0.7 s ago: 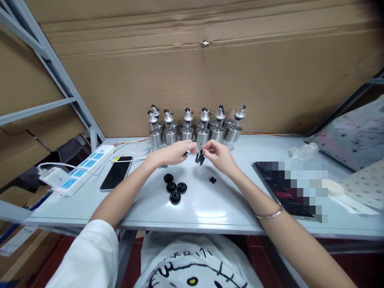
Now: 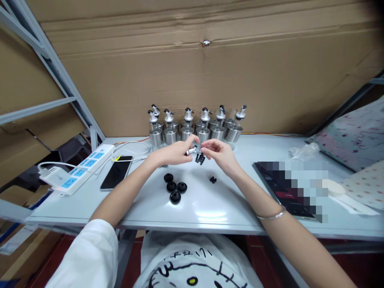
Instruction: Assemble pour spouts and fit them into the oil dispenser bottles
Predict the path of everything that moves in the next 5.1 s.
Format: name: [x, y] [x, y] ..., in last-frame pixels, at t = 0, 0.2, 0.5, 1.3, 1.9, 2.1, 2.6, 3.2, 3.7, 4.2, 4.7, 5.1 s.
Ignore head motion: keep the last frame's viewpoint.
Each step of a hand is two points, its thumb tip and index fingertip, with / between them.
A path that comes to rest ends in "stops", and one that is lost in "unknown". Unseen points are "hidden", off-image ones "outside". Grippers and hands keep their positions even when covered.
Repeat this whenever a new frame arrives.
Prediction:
silver pour spout with black stopper: [191, 151] [192, 152] [192, 152] [193, 152] [196, 151] [196, 152] [197, 151] [199, 151] [200, 151] stops
black spout lever: [200, 149] [199, 149] [199, 149] [199, 149] [201, 149] [202, 149] [203, 148] [204, 148] [207, 149] stops
left hand: [189, 157]/[198, 147] [189, 159]/[200, 148] [190, 159]/[201, 149] [192, 158]/[201, 150] [203, 160]/[204, 148] [204, 161]/[203, 148] [204, 160]/[202, 148] [210, 159]/[204, 149] [211, 150]/[206, 148] [210, 148]/[207, 146] [208, 145]/[208, 147] [206, 141]/[209, 146]
right hand: [200, 149]/[202, 147] [200, 150]/[202, 147] [200, 151]/[203, 144] [200, 150]/[204, 144] [204, 148]/[206, 144] [202, 151]/[203, 148] [201, 156]/[200, 154] [202, 157]/[204, 154] [205, 156]/[201, 153] [204, 156]/[201, 152] stops

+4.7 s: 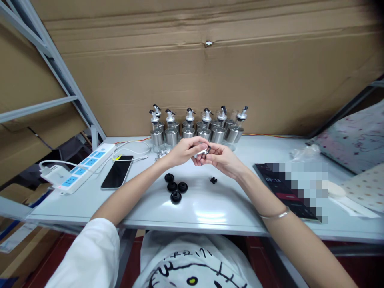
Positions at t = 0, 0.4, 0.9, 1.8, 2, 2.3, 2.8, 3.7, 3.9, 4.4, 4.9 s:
silver pour spout with black stopper: [203, 152] [204, 153] [204, 148] [208, 141] [209, 141] [211, 138] [220, 133] [213, 137] [208, 140] [202, 139] [202, 140]
black spout lever: [208, 150] [210, 149] [211, 145] [217, 137] [217, 136] [220, 133] [230, 129] [223, 130] [217, 132] [204, 129] [207, 131]
glass bottle with steel sleeve: [173, 127] [173, 127] [173, 127] hidden hidden hidden [195, 130] [197, 167] stops
left hand: [210, 146]/[209, 147] [207, 141]/[210, 146] [204, 139]/[207, 139] [176, 115]/[176, 113] [177, 112]/[177, 113] [178, 98]/[181, 99] [196, 107]/[198, 107] [204, 158]/[207, 136] [202, 158]/[208, 145] [202, 157]/[207, 142] [201, 157]/[208, 140]
right hand: [205, 157]/[200, 150] [207, 157]/[201, 150] [207, 150]/[205, 146] [212, 141]/[214, 142] [212, 141]/[214, 141] [214, 138]/[214, 137] [222, 133]/[224, 133] [221, 134]/[220, 127] [214, 139]/[214, 126] [203, 149]/[201, 138] [200, 156]/[199, 144]

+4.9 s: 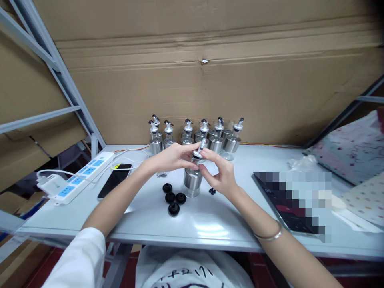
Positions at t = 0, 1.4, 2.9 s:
silver pour spout with black stopper: [199, 150] [197, 154] [166, 113]
black spout lever: [203, 142] [199, 146] [164, 107]
glass bottle with steel sleeve: [192, 180] [191, 180] [169, 142]
left hand: [198, 168]/[205, 151] [199, 166]/[201, 147] [167, 127]/[166, 115]
right hand: [198, 167]/[196, 155] [202, 164]/[194, 160] [207, 158]/[208, 144]

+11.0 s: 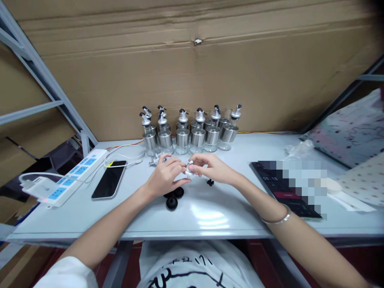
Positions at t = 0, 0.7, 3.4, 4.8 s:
right hand: [187, 169]/[190, 170] [200, 173]/[199, 173] unknown

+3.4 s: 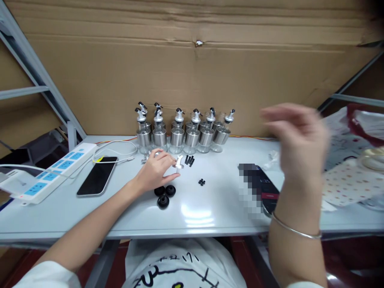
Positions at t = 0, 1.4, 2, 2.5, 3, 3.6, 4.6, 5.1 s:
left hand: [178, 173]/[175, 168] [180, 175]/[176, 169] [182, 178]/[179, 170] [184, 179]/[182, 169] [184, 179]/[182, 169] [185, 181]/[182, 170] [183, 178]/[181, 167] [183, 178]/[182, 168]

